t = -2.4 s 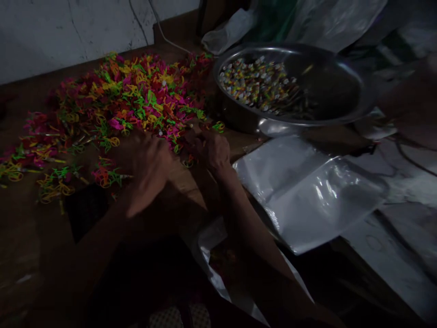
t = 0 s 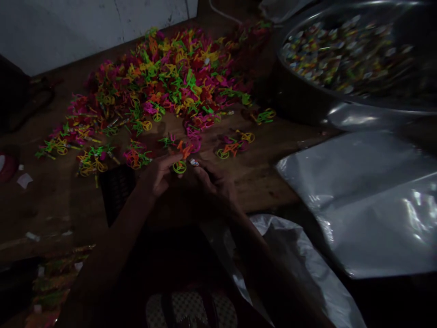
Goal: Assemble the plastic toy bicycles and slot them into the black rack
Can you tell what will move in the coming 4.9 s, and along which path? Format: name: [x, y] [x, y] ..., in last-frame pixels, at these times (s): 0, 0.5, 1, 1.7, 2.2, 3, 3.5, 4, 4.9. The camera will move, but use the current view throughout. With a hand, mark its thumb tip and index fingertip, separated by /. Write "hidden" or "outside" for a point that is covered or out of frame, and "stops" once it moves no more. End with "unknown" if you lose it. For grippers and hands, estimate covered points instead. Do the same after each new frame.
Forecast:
orange toy bicycle with green and pink wheels: [185, 155] [189, 159] [192, 166] [179, 165] hidden hidden hidden hidden hidden
white-tipped candy stick: [196, 164] [196, 163] [198, 170] [184, 169] hidden hidden hidden hidden hidden
orange toy bicycle with yellow-green wheel: [229, 148] [229, 148] [229, 148] [229, 148] [229, 148] [192, 131] [184, 145] [198, 150] [198, 163]
left hand: [184, 156]/[184, 158] [189, 158]/[188, 162] [194, 164]/[188, 166] [179, 163]/[176, 165] [202, 143]/[211, 140] [197, 139]/[196, 137] [184, 153]/[186, 155] [202, 155]/[202, 160] [202, 159]/[200, 159]
right hand: [196, 170]/[187, 167] [196, 168]/[183, 161] [196, 176]/[187, 168] [189, 174]/[181, 166] [258, 132]/[248, 130] [224, 113]/[222, 119] [209, 150]/[204, 148] [209, 157]/[202, 158] [203, 142]/[197, 144]

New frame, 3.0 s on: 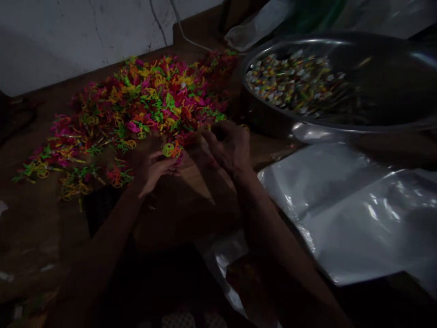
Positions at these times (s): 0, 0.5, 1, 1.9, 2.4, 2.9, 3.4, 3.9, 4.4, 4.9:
orange toy bicycle with yellow-green wheel: [173, 152] [165, 167] [179, 172] [181, 184] [173, 185] [174, 191] [179, 188] [168, 186] hidden hidden
white-tipped candy stick: hidden [190, 170] [189, 179] [181, 169] [189, 188] [183, 190] [182, 193] [168, 192] hidden hidden
green and pink toy bicycle piece: [153, 159] [153, 159] [153, 159] [153, 159] [153, 159] [153, 159] [153, 159] [153, 159] [169, 164] [190, 171]
left hand: [179, 158]/[178, 156] [168, 173]/[169, 175] [184, 176]/[185, 179] [185, 178]/[184, 178] [171, 175]/[176, 177] [175, 181]/[178, 184] [175, 185]/[181, 188] [161, 186]/[161, 187] [153, 161]/[157, 155] [189, 180]/[193, 170]
right hand: [201, 133]/[201, 138] [190, 170]/[186, 167] [190, 177]/[185, 177] [182, 165]/[178, 165] [186, 189]/[185, 187] [182, 192]/[181, 189] [183, 192]/[184, 193] [177, 195]/[174, 193] [197, 179]/[193, 180] unknown

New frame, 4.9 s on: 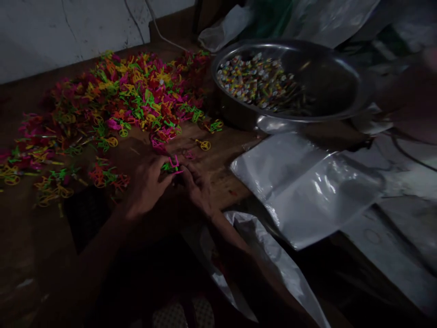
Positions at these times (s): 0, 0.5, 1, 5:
green and pink toy bicycle piece: [171, 167] [277, 287] hidden hidden
left hand: [170, 174]/[173, 165] [219, 222]/[212, 216] [161, 152]/[163, 147] [139, 148]/[135, 151]

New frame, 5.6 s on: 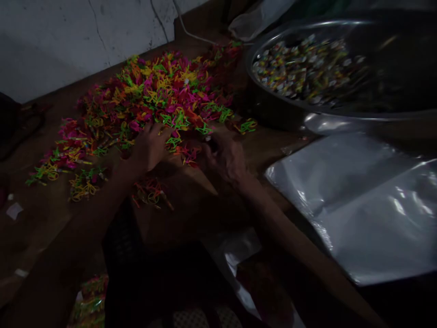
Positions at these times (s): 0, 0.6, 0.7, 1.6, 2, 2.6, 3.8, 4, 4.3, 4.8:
pink toy bicycle with yellow wheel: [189, 156] [189, 156] [189, 156] [183, 164] [191, 175] [194, 184] hidden hidden hidden hidden
white-tipped candy stick: [208, 139] [205, 167] [211, 170] [208, 174] [207, 182] [211, 190] hidden hidden hidden hidden
orange toy bicycle with pink and green wheels: hidden hidden hidden hidden hidden hidden hidden hidden [176, 145] [163, 152]
left hand: [162, 146]/[173, 137] [163, 145]/[171, 138] [169, 154]/[174, 150] [189, 171]/[184, 171] [194, 179]/[193, 181] [193, 186]/[200, 190] [165, 158]/[164, 156] [182, 162]/[182, 156] [173, 153]/[176, 150] [169, 149]/[163, 149]
right hand: [201, 147]/[197, 144] [195, 168]/[192, 165] [198, 170]/[194, 165] [199, 178]/[188, 169] [203, 180]/[195, 178] [211, 193]/[203, 186] [184, 144]/[185, 141] [190, 148]/[185, 150] [207, 131]/[205, 134] [227, 116]/[225, 114]

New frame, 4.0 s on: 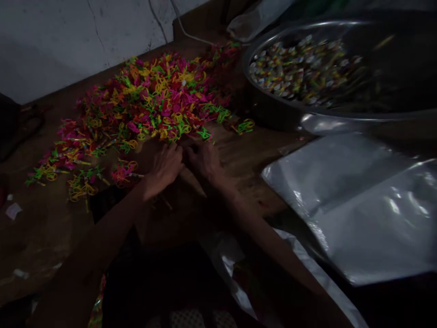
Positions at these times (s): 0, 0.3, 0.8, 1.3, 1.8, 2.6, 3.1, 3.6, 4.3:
orange toy bicycle with pink and green wheels: hidden [172, 147] [159, 154] [165, 159] [167, 167] [164, 171] [166, 176] [171, 190] [173, 194]
white-tipped candy stick: hidden hidden hidden hidden hidden hidden hidden [184, 180] [183, 189]
left hand: [179, 163]/[179, 157] [169, 154]/[173, 151] [165, 150]/[159, 151] [171, 156]/[165, 155] [174, 164]/[170, 166] [176, 172]/[170, 170] [169, 175]/[166, 172] [172, 189]/[174, 184] [175, 188]/[177, 193]
right hand: [187, 149]/[182, 151] [203, 133]/[201, 136] [223, 117]/[222, 116] [214, 125]/[214, 122] [197, 103]/[202, 95] [235, 143]/[233, 149] unknown

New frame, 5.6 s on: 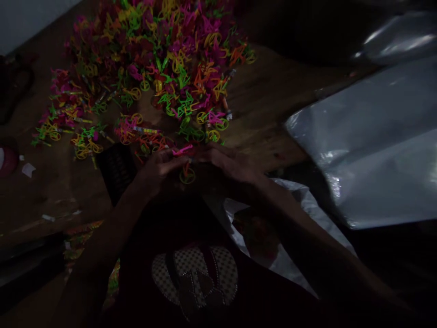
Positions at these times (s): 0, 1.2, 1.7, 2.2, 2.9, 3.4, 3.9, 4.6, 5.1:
orange toy bicycle with pink and green wheels: [185, 163] [154, 139] hidden hidden hidden hidden hidden hidden hidden
green toy bicycle: hidden [182, 130] [185, 127] [169, 118] [186, 116] [185, 114] [191, 131] [191, 140] [191, 148]
white-tipped candy stick: hidden hidden [219, 109] [202, 110] [214, 114] [209, 124] [205, 134] [206, 143] [204, 150]
left hand: [195, 160]/[189, 160] [149, 130]/[147, 127] [177, 122]/[170, 118] [175, 106]/[180, 104] [191, 115]/[187, 130] [188, 118]/[182, 125] [192, 135]/[189, 139] [190, 142]/[193, 144] [197, 150]/[193, 152]

